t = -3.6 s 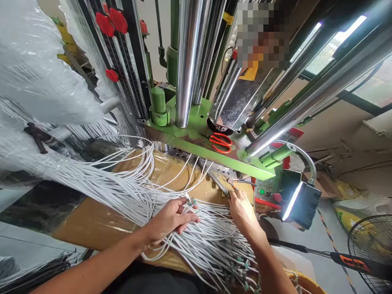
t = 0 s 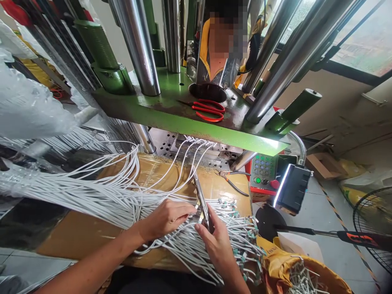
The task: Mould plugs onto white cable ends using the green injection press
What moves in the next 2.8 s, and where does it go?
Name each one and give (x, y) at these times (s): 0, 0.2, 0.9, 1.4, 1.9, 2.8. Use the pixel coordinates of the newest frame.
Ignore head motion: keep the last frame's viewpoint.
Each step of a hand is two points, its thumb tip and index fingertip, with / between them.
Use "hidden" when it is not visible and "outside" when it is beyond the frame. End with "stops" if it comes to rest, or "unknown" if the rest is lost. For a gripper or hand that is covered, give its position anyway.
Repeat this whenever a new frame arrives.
long metal jig bar: (202, 200) (202, 201) (203, 200) (203, 202) (205, 200) (213, 200)
small bunch of white cables: (178, 219) (177, 220) (172, 204) (175, 212) (177, 209) (183, 206)
left hand: (188, 215)/(198, 214) (188, 216)/(198, 215) (190, 197)/(189, 198) (186, 200)/(196, 198) (192, 194)/(197, 189) (199, 189)/(203, 189)
right hand: (197, 222)/(201, 201) (197, 222)/(202, 201) (197, 220)/(201, 202) (198, 221)/(202, 201) (200, 221)/(204, 200) (213, 223)/(215, 204)

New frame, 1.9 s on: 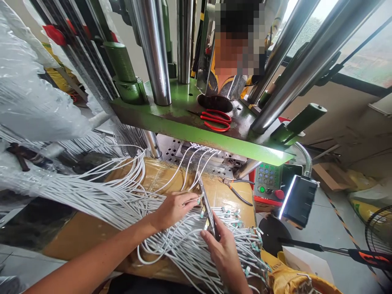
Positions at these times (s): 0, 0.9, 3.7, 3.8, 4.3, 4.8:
long metal jig bar: (208, 208) (216, 209) (212, 218) stops
long metal jig bar: (207, 149) hidden hidden (209, 162) (220, 179) (223, 190)
small bunch of white cables: (187, 169) (187, 169) (176, 163) (181, 158) (207, 182) (208, 190)
left hand: (195, 201)/(200, 197) (202, 197)/(207, 197) (188, 148)/(193, 155) (190, 152)/(194, 161) (213, 181)/(213, 192) (214, 190)/(212, 198)
right hand: (204, 230)/(207, 209) (217, 233)/(218, 213) unknown

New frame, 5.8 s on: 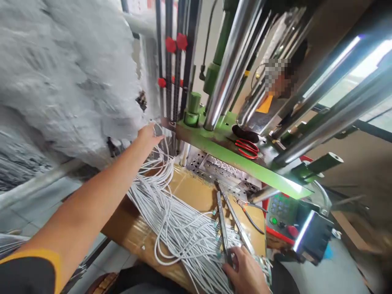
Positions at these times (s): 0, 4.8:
small bunch of white cables: (193, 225) (199, 189)
left hand: (155, 119)/(156, 120) (142, 260)/(162, 254)
right hand: (228, 261)/(228, 257) (285, 291)/(288, 284)

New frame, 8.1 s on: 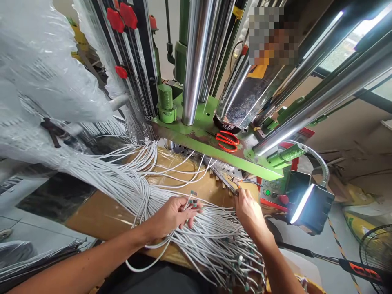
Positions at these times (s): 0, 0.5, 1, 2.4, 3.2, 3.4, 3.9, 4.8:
long metal jig bar: (224, 180) (223, 189) (222, 200) (222, 200) (220, 198) (220, 197) (221, 201) (223, 202)
small bunch of white cables: (175, 218) (188, 234) (188, 230) (184, 225) (187, 214) (188, 214) (188, 208) (188, 205)
left hand: (201, 213)/(201, 213) (202, 232)/(212, 231) (206, 223)/(212, 225) (205, 207)/(214, 209) (203, 196)/(211, 198) (204, 197)/(212, 200) (209, 189)/(211, 189) (208, 187)/(212, 190)

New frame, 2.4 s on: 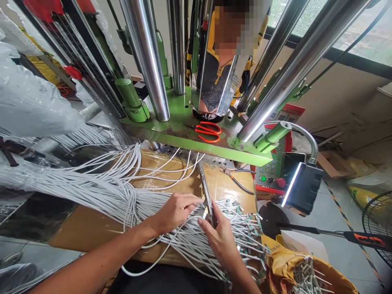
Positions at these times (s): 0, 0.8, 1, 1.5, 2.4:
small bunch of white cables: (175, 225) (177, 213) (178, 213) (176, 207) (178, 205)
left hand: (195, 204)/(205, 204) (192, 192)/(201, 194) (193, 193)/(202, 195) (196, 185)/(200, 184) (197, 183)/(201, 185)
right hand: (201, 217)/(203, 204) (200, 216)/(203, 202) (200, 216)/(204, 202) (202, 216)/(204, 201) (206, 218)/(210, 200)

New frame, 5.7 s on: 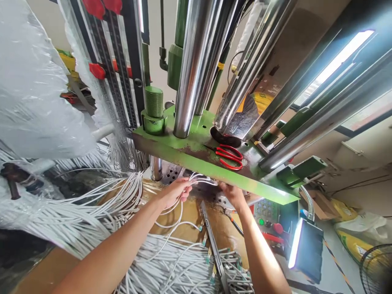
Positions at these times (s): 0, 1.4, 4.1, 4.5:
long metal jig bar: (211, 181) (215, 235) (221, 222) (221, 222)
long metal jig bar: (213, 245) (213, 245) hidden (209, 177)
small bunch of white cables: (183, 193) (192, 239) hidden hidden
small bunch of white cables: (181, 251) (181, 251) (189, 197) (190, 198)
left hand: (196, 182)/(199, 183) (205, 232)/(204, 247) (200, 172)/(194, 167) (204, 176)/(202, 172)
right hand: (220, 178)/(220, 185) (236, 258)/(227, 268) unknown

